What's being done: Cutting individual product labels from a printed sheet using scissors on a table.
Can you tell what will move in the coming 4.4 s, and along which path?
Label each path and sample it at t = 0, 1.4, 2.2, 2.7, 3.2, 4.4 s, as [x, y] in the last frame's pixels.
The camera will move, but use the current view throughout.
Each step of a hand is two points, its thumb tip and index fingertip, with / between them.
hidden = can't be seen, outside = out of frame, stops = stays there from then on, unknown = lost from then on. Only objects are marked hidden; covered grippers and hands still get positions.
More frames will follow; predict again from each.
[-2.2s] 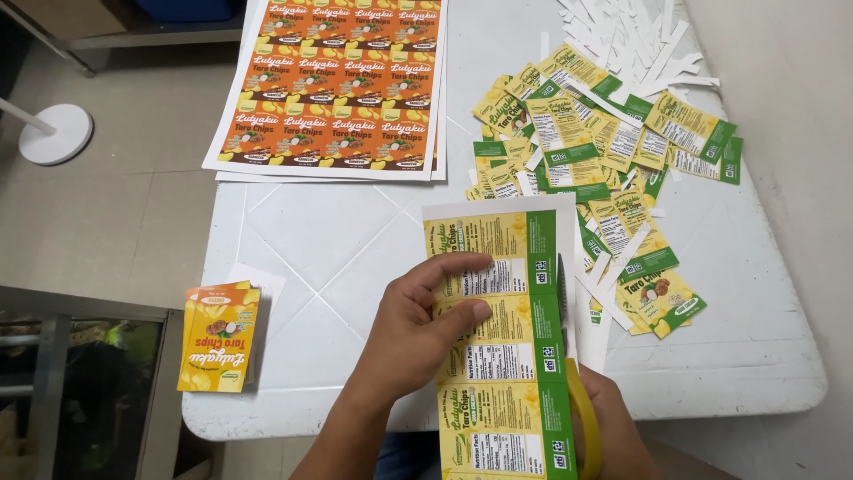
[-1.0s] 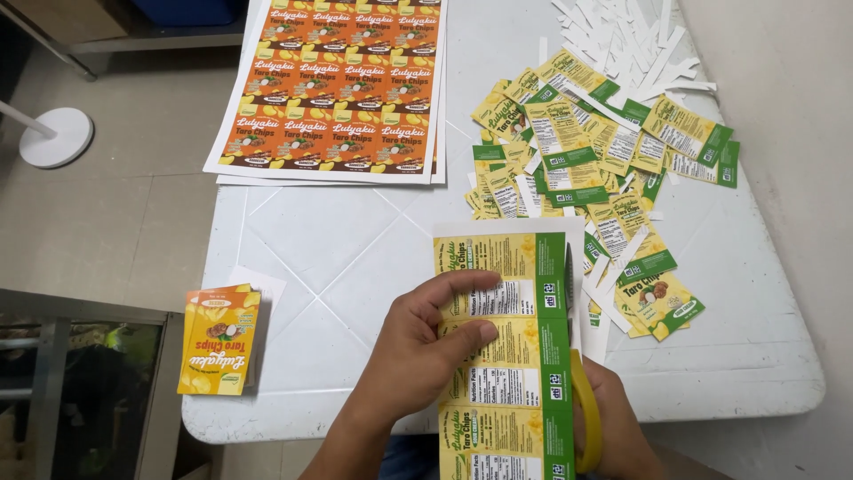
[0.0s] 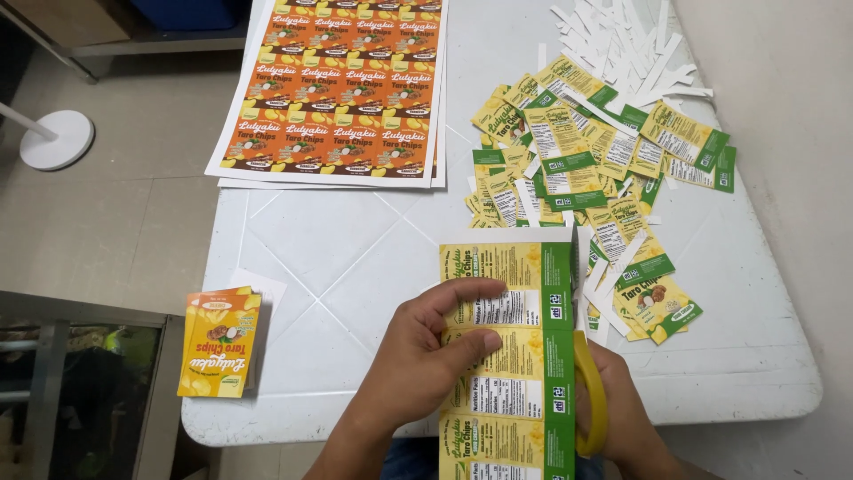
yellow-handled scissors: [581, 333] [669, 129] [680, 215] [636, 274] [565, 354] [563, 352]
yellow-green label strip: [509, 371] [484, 190] [475, 228] [382, 241] [355, 247] [361, 261]
long white paper offcut: [584, 280] [724, 99] hidden hidden hidden hidden
left hand: [498, 335]/[506, 292] [508, 258]/[511, 249] [481, 262]/[471, 231] [425, 257]/[411, 224] [412, 273]/[405, 245] [418, 287]/[412, 255]
right hand: [550, 365]/[527, 357] [573, 175]/[588, 157] [620, 264]/[635, 248] [631, 334]/[586, 313] [592, 420]/[533, 379] [591, 415]/[528, 377]

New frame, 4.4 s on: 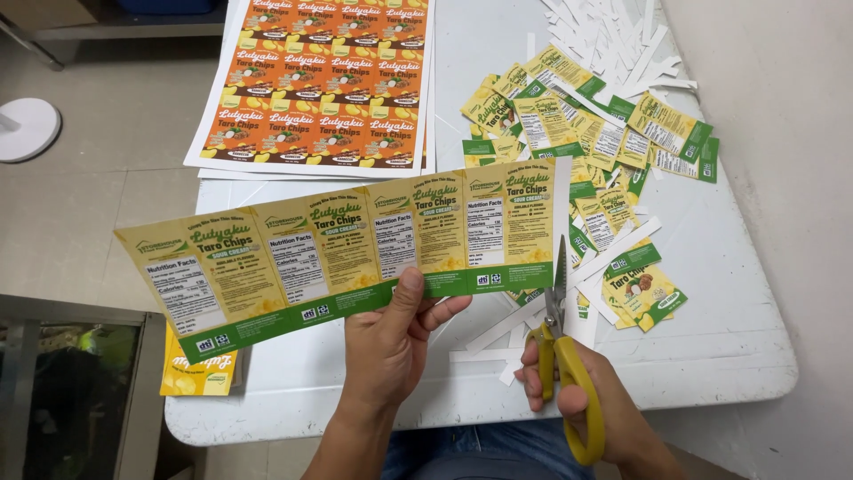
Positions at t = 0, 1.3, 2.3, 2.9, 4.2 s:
yellow-handled scissors: [557, 339] [558, 339] [555, 338] [564, 342] [573, 349]
yellow-green label strip: [353, 251] [357, 251] [362, 251] [373, 271] [385, 282]
left hand: [413, 276]/[405, 244] [416, 279]/[432, 280] [417, 278]/[399, 241] [428, 294]/[433, 307] [438, 305]/[425, 271]
right hand: [587, 399]/[522, 364] [574, 397]/[524, 367] [545, 384]/[528, 373] [573, 387]/[528, 372] [564, 371]/[534, 363]

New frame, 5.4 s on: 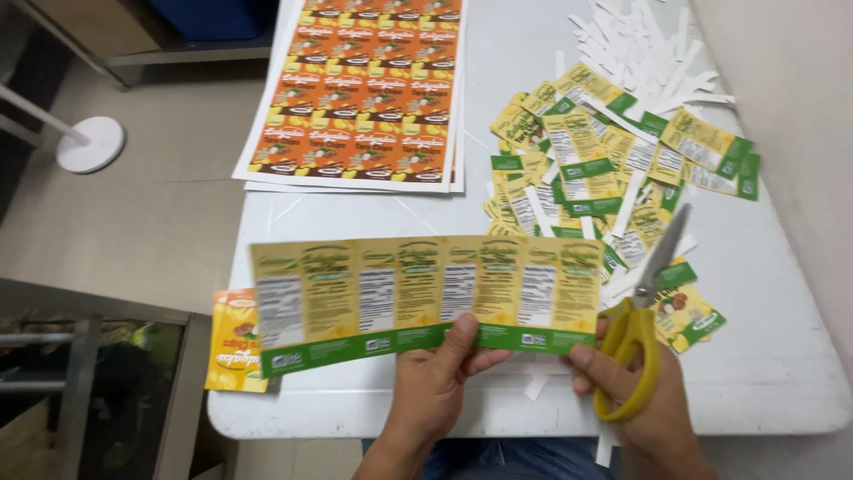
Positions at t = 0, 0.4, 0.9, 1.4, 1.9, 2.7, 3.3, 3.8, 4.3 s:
yellow-handled scissors: [638, 307] [617, 299] [550, 344] [549, 347] [547, 347] [547, 346] [550, 347] [556, 347] [555, 343]
yellow-green label strip: [429, 300] [412, 258] [437, 239] [440, 252] [438, 255] [441, 257] [446, 254] [462, 269] [460, 271]
left hand: [469, 317]/[478, 304] [440, 284]/[445, 271] [471, 267]/[493, 278] [475, 275]/[498, 279] [474, 277]/[492, 273] [477, 279]/[502, 297] [478, 284]/[493, 280] [461, 296]/[469, 291] [462, 300]/[463, 285]
right hand: [580, 348]/[592, 333] [610, 342]/[577, 338] [579, 411]/[522, 376] [583, 410]/[520, 377] [579, 409]/[518, 378] [559, 403]/[521, 381] [538, 391]/[527, 383] [566, 397]/[528, 383] [556, 393]/[531, 382]

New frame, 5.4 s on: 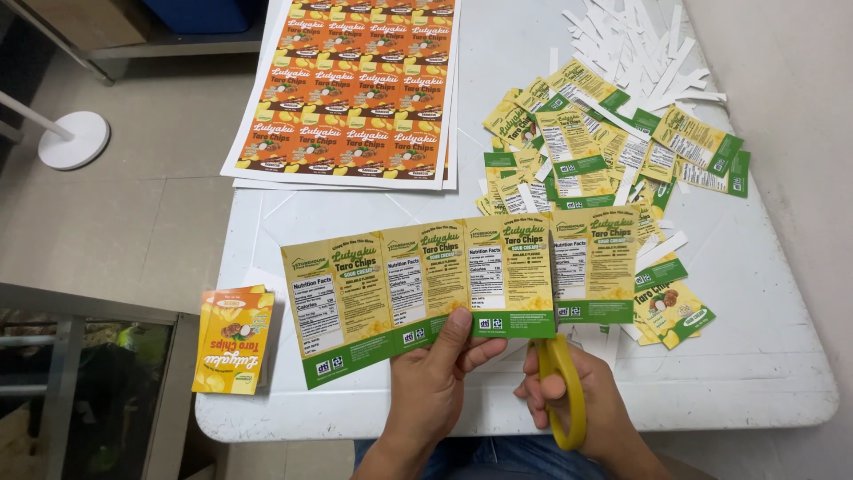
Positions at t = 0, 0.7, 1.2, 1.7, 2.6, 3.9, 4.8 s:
yellow-handled scissors: [556, 349] [552, 320] [579, 312] [533, 373] [521, 358] stops
yellow-green label strip: [460, 287] [422, 293] [428, 325] [421, 242] [457, 249] [458, 257] [458, 258]
single yellow-green label: [594, 264] [571, 145] stops
left hand: [465, 313]/[469, 299] [460, 312]/[462, 298] [453, 352]/[444, 324] [427, 276]/[431, 262] [461, 282]/[473, 272] [464, 288]/[479, 280] [462, 289]/[460, 268]
right hand: [554, 385]/[527, 371] [532, 364]/[531, 360] [520, 357]/[541, 342] [579, 428]/[504, 405] [556, 423]/[496, 390] [555, 420]/[500, 387] [543, 416]/[500, 387]

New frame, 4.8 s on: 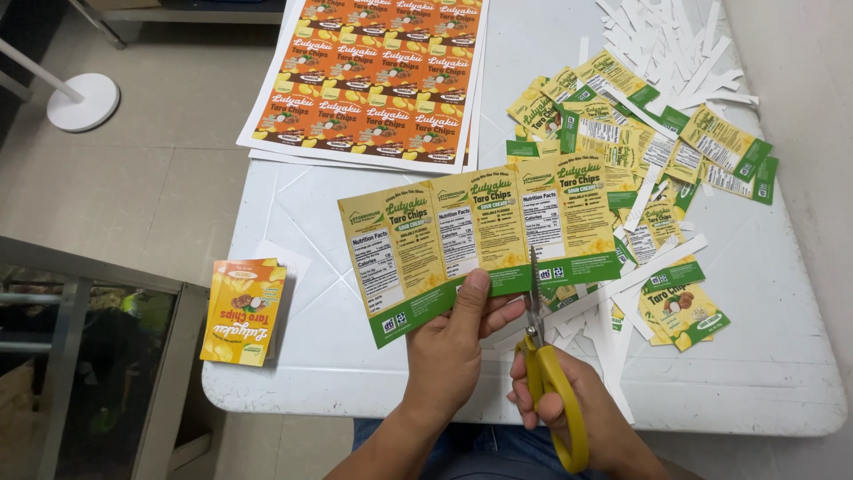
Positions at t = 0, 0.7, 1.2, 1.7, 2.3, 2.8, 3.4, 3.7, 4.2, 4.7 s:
yellow-handled scissors: [537, 347] [536, 346] [535, 346] [542, 342] [553, 341] [553, 340] [554, 331] [552, 317] [616, 291] [532, 355]
yellow-green label strip: [480, 243] [480, 244] [481, 245] [490, 261] [499, 281] [497, 286] [469, 293] [468, 292] [493, 264] [516, 214]
single yellow-green label: hidden hidden hidden hidden hidden [599, 264] [591, 262] [614, 181] stops
left hand: [483, 274]/[480, 254] [485, 273]/[496, 262] [486, 275]/[501, 272] [496, 294]/[500, 283] [504, 312]/[497, 286] [503, 314]/[492, 288] [504, 315]/[499, 296] [505, 317]/[497, 302] [463, 299]/[475, 286] [489, 261]/[499, 245]
right hand: [557, 407]/[510, 376] [534, 390]/[515, 382] [521, 388]/[517, 384] [547, 389]/[519, 380] [559, 387]/[523, 377] [555, 385]/[525, 376] [554, 367]/[524, 364] [533, 347]/[526, 363] [570, 338]/[567, 330] [559, 417]/[507, 392]

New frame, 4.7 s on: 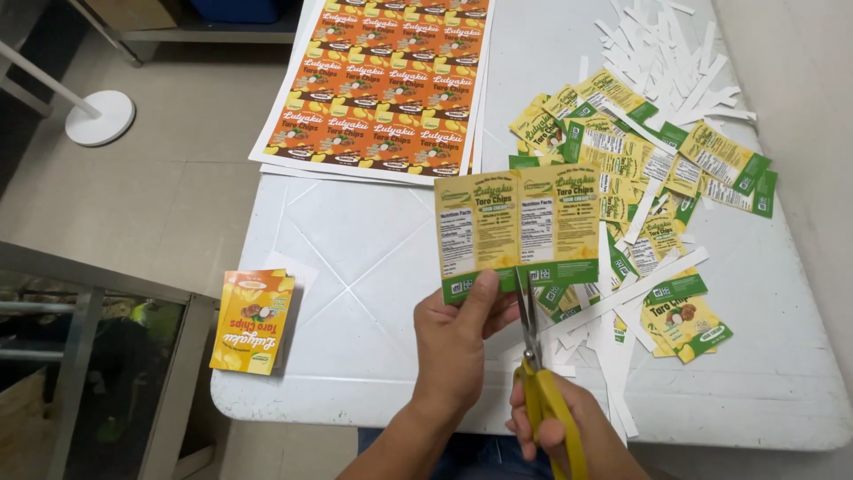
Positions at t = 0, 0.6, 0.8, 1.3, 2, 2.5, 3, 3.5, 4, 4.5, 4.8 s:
yellow-handled scissors: [534, 368] [531, 373] [528, 369] [535, 352] [536, 351] [536, 352] [540, 353] [545, 354] [546, 354] stops
yellow-green label strip: [517, 229] [486, 214] [492, 213] [522, 236] [523, 237] [522, 240] [523, 240] [533, 249] [534, 249] [542, 264] [543, 275]
left hand: [490, 274]/[501, 259] [465, 264]/[474, 244] [468, 263]/[479, 246] [496, 282]/[505, 265] [499, 284]/[507, 268] [499, 285]/[510, 270] [501, 288]/[509, 274] [484, 281]/[500, 275] [486, 282]/[502, 276] [492, 293]/[508, 286] [496, 303]/[509, 294]
right hand: [561, 430]/[510, 405] [546, 428]/[513, 408] [537, 430]/[510, 405] [548, 404]/[512, 386] [548, 401]/[511, 385] [541, 396]/[514, 388] [541, 397]/[522, 389] [552, 400]/[522, 390] [543, 396]/[528, 392] [556, 399]/[526, 388] [554, 396]/[527, 387]

